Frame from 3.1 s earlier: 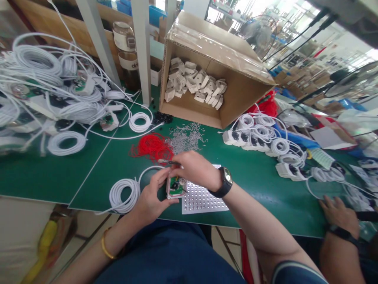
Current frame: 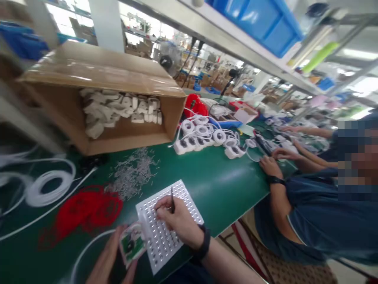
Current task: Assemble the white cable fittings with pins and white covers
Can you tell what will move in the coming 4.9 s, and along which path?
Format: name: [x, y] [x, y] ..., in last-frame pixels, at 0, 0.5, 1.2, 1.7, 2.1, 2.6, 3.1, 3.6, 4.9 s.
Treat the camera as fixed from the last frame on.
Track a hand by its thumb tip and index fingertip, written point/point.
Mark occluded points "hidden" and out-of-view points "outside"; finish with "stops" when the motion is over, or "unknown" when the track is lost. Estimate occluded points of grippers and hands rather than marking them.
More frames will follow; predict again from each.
white fitting with green circuit board and coiled cable: [132, 243] [127, 250] [126, 250] [129, 248] [136, 254] outside outside [125, 250] [122, 252]
metal tweezers: [172, 200] [154, 222] [119, 263] [189, 213] [170, 200] [176, 228] [175, 230] [174, 230] [155, 234]
thin red sealing ring: [132, 243] hidden hidden [129, 248] hidden hidden hidden [125, 250] [122, 252]
left hand: [130, 256]/[121, 229] [127, 264]/[118, 232] [128, 262]/[124, 234] [134, 262]/[122, 233] [136, 278]/[136, 234] outside/[149, 261] outside/[144, 250] [132, 264]/[117, 237] [131, 270]/[112, 244]
right hand: [156, 215]/[154, 212] [132, 252]/[124, 258] [129, 251]/[126, 244] [191, 200]/[172, 223] [157, 205]/[160, 205] [161, 231]/[162, 232] [161, 233]/[163, 234] [165, 231]/[168, 229] [140, 242]/[144, 239]

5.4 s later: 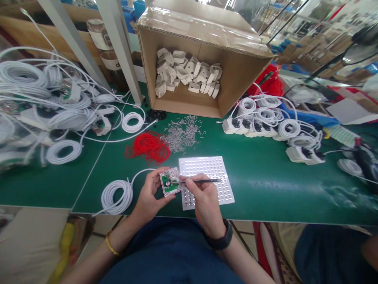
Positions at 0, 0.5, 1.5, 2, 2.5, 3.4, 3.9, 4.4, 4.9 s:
white fitting with green circuit board and coiled cable: [170, 181] [170, 182] hidden hidden [174, 182] [182, 183] [175, 180] [170, 174] [173, 173]
metal tweezers: [199, 181] [199, 181] [176, 88] [223, 134] [269, 178] [201, 164] [185, 168] [194, 173] [193, 175]
white plastic cover: hidden hidden hidden [202, 109] [256, 177] [195, 174] [181, 177] [177, 173] [179, 172]
right hand: [186, 179]/[188, 180] [186, 180]/[187, 180] [168, 87]/[171, 97] [206, 106]/[209, 115] [259, 191]/[266, 171] [196, 169]/[188, 164] [178, 178]/[181, 161] [177, 182]/[179, 178] [178, 180]/[181, 172]

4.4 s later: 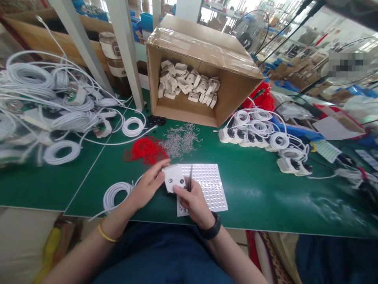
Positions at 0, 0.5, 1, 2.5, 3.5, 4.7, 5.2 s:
white fitting with green circuit board and coiled cable: [168, 179] [170, 179] [169, 175] [173, 179] [173, 179] [173, 179] [179, 181]
metal tweezers: [190, 179] [190, 181] [189, 178] [209, 186] [198, 190] [202, 156] [195, 164]
white plastic cover: [174, 178] [176, 178] [174, 174] [199, 163] [199, 163] [199, 162] [193, 173]
left hand: [170, 177]/[173, 164] [173, 169]/[176, 167] [175, 186]/[175, 162] [177, 189]/[173, 170] [178, 188]/[172, 170] [177, 189]/[173, 170] [182, 188]/[180, 168]
right hand: [174, 187]/[176, 184] [175, 185]/[178, 178] [174, 182]/[177, 175] [214, 180]/[199, 182] [183, 185]/[183, 186] [198, 162]/[205, 158] [198, 171]/[190, 165]

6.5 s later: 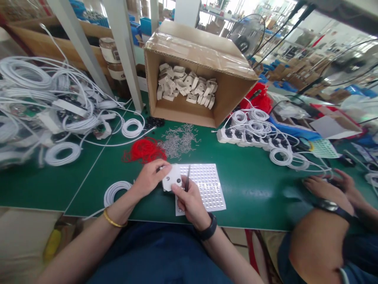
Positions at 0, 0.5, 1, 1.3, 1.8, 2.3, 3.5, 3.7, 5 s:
white fitting with green circuit board and coiled cable: [166, 178] [165, 178] [165, 164] [165, 159] [162, 162] [162, 160] [159, 156] [159, 155] [173, 178]
metal tweezers: [188, 179] [186, 180] [184, 167] [182, 165] [182, 164] [181, 166] [178, 162] [179, 162] [204, 162]
white plastic cover: [172, 177] [170, 179] [171, 164] [170, 159] [167, 162] [167, 160] [165, 155] [165, 154] [201, 165]
left hand: [171, 167]/[172, 170] [170, 169]/[172, 170] [171, 157]/[175, 154] [170, 151]/[174, 149] [162, 159]/[167, 150] [166, 151]/[169, 150] [165, 146]/[169, 146] [165, 146]/[169, 146] [177, 186]/[172, 168]
right hand: [173, 185]/[172, 178] [169, 186]/[172, 178] [169, 170]/[173, 164] [166, 165]/[173, 162] [163, 173]/[173, 159] [167, 165]/[170, 162] [167, 161]/[169, 158] [167, 160]/[169, 157] [200, 168]/[205, 158]

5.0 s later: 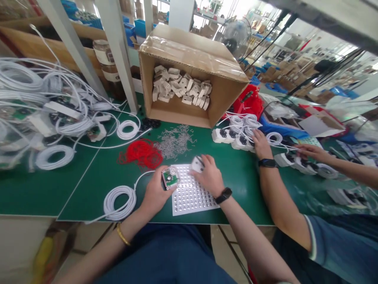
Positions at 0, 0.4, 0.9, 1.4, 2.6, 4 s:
metal tweezers: [200, 161] [200, 179] [197, 182] [197, 181] [182, 204] [201, 172]
left hand: [174, 185]/[168, 168] [177, 187]/[170, 168] [176, 188]/[170, 168] [176, 188]/[171, 169] [173, 186]/[171, 169] [178, 185]/[178, 176]
right hand: [196, 167]/[201, 157] [200, 175]/[190, 179] [185, 180]/[185, 178] [183, 180]/[180, 179] [175, 191]/[169, 185] [193, 166]/[193, 171]

